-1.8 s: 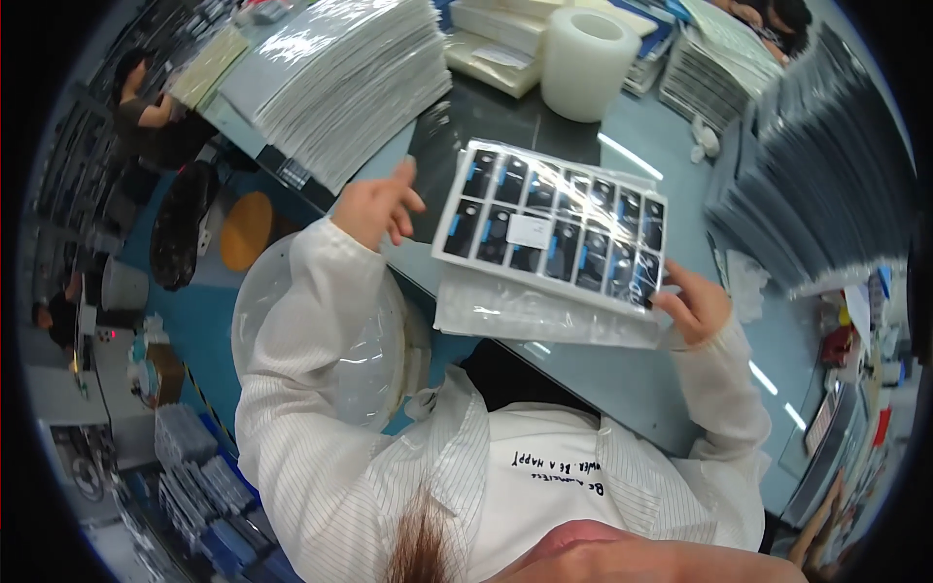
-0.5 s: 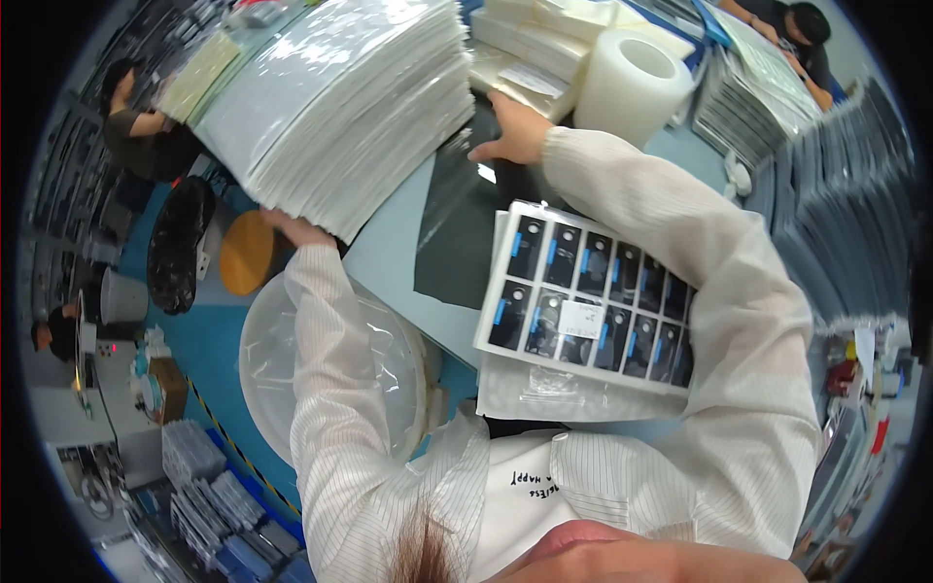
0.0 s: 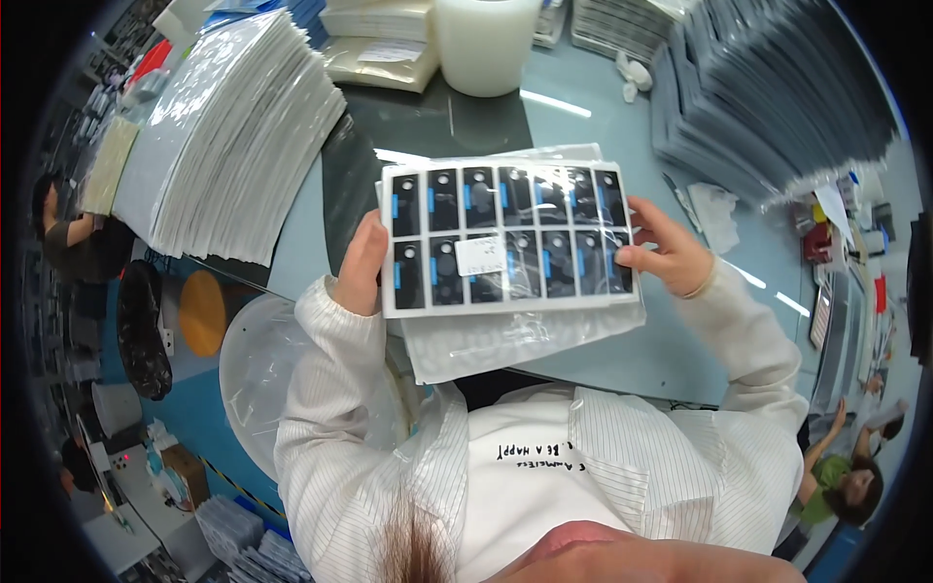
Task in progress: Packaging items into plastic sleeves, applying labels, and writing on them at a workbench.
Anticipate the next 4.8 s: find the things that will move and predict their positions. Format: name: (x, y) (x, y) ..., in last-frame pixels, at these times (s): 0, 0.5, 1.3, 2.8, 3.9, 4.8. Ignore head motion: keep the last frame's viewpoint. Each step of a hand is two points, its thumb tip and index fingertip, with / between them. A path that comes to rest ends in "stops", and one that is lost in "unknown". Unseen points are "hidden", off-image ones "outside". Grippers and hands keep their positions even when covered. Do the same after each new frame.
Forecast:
bagged sheets of black parts with blue tabs: (506, 236) (499, 229) (387, 177) (387, 174) (395, 171) (395, 171)
translucent white sheet pack with handwritten label: (518, 284) (528, 279) (462, 235) (457, 195) (435, 213) (431, 183)
blue printed film pack: hidden hidden (558, 250) (603, 264) (355, 196) (338, 170)
left hand: (374, 224)/(398, 214) (387, 232)/(395, 212) (316, 279)/(329, 247) (328, 238)/(352, 270) (264, 259)/(324, 226) (271, 222)/(303, 198)
right hand: (619, 250)/(614, 208) (601, 237)/(595, 201) (601, 261)/(561, 178) (653, 318)/(648, 228) (439, 175)/(330, 123) (456, 170)/(469, 178)

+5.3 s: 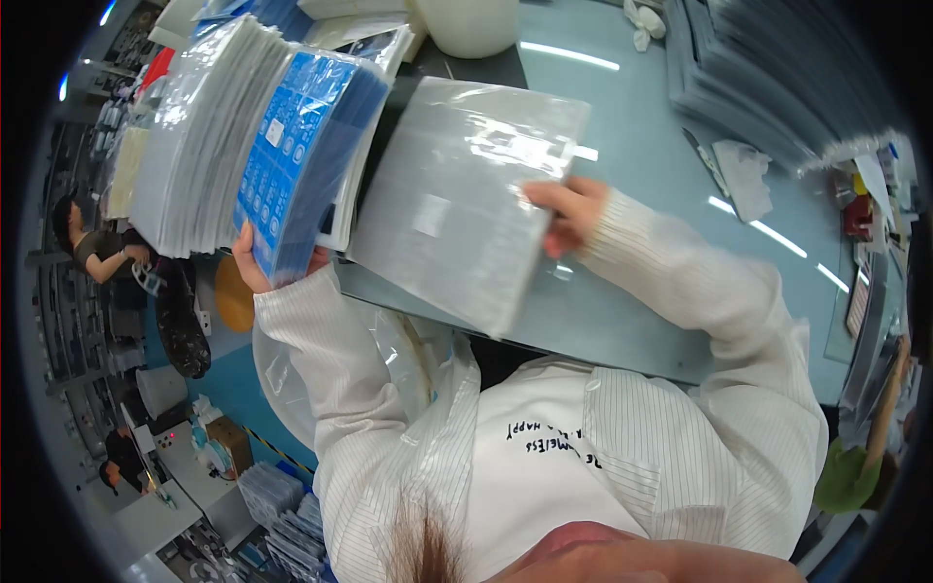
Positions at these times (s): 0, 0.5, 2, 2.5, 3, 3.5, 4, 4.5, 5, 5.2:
translucent white sheet pack with handwritten label: (464, 197) (559, 249) (578, 264) (555, 261) stops
blue printed film pack: (299, 157) (341, 158) (335, 165) stops
left hand: (244, 223)/(270, 193) (282, 199)/(292, 192) (534, 388)/(543, 389) (555, 412)/(572, 393) (462, 323)/(455, 292) (469, 324)/(475, 287) (497, 305)/(510, 280) (499, 299)/(511, 277) (509, 300)/(509, 274) (513, 299)/(509, 275)
right hand: (526, 190)/(536, 203) (625, 302)/(630, 284) (646, 223)/(641, 198) (772, 343)/(744, 320) (785, 494)/(787, 499) (780, 473)/(779, 490) (769, 456)/(762, 480) (779, 453)/(770, 465) (784, 449)/(778, 449) (794, 454)/(791, 449)

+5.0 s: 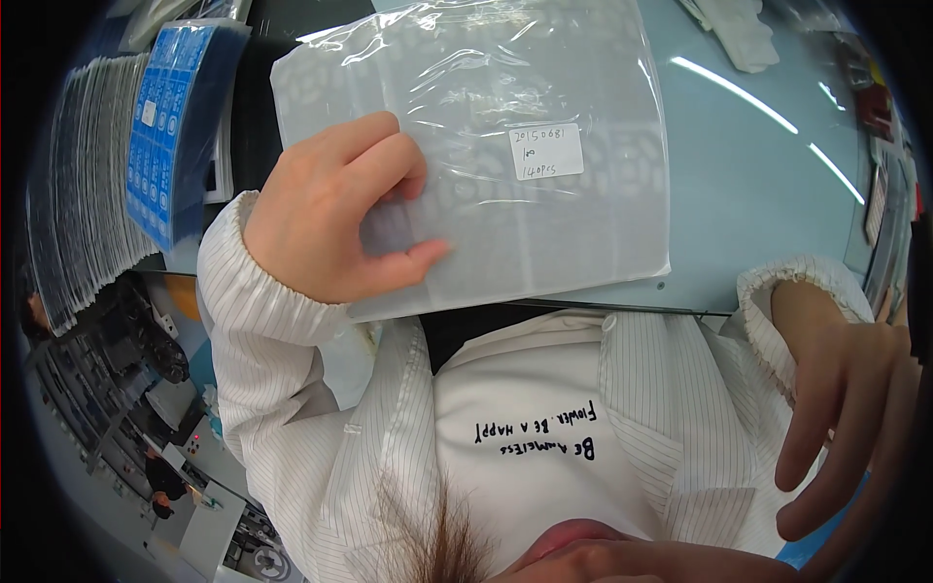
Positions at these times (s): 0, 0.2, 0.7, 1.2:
right hand: (823, 456)/(816, 455) (829, 445)/(827, 442) (691, 252)/(698, 208) (663, 201)/(641, 175)

